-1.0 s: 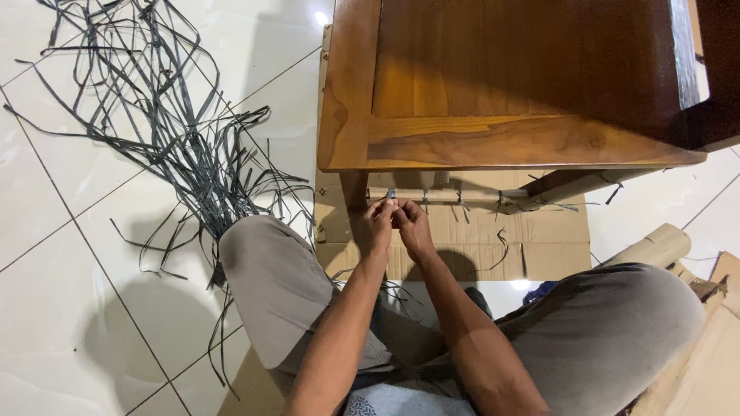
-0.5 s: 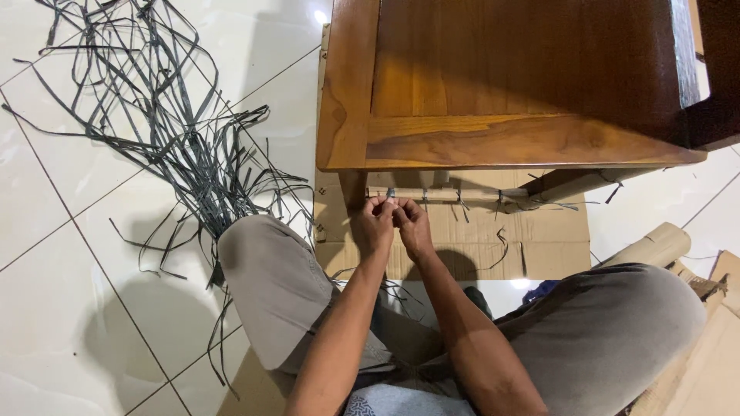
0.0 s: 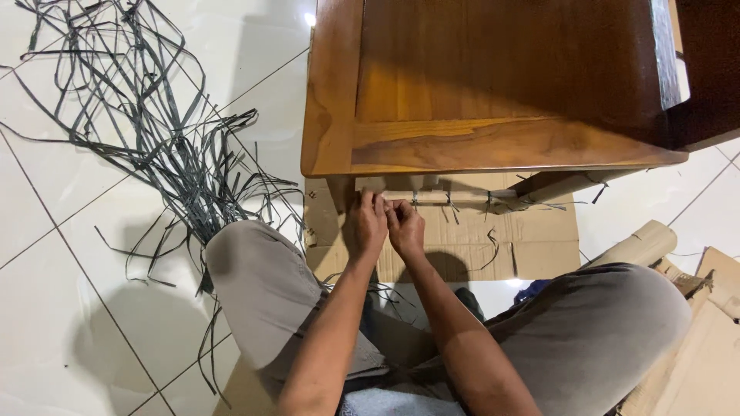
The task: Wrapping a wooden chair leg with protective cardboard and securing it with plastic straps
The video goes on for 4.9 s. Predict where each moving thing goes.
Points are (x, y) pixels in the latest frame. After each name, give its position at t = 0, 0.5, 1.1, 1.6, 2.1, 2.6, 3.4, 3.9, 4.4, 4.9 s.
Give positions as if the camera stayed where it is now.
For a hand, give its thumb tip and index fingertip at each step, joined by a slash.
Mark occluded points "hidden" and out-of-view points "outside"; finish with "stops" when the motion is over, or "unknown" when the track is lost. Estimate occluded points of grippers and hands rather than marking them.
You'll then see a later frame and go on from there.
right hand: (388, 209)/(389, 214) (386, 215)/(386, 215) (392, 212)/(386, 206) (384, 208)/(386, 199) (390, 202)/(387, 203) (393, 199)/(392, 199) (386, 201)/(385, 199) stops

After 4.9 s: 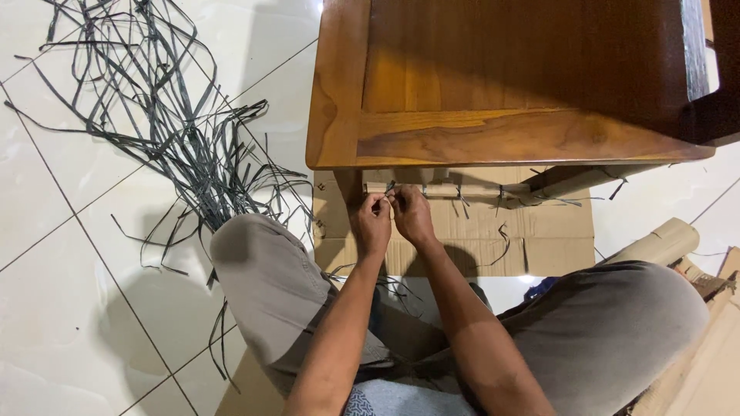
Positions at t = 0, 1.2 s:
right hand: (389, 199)/(392, 197) (394, 213)/(396, 215)

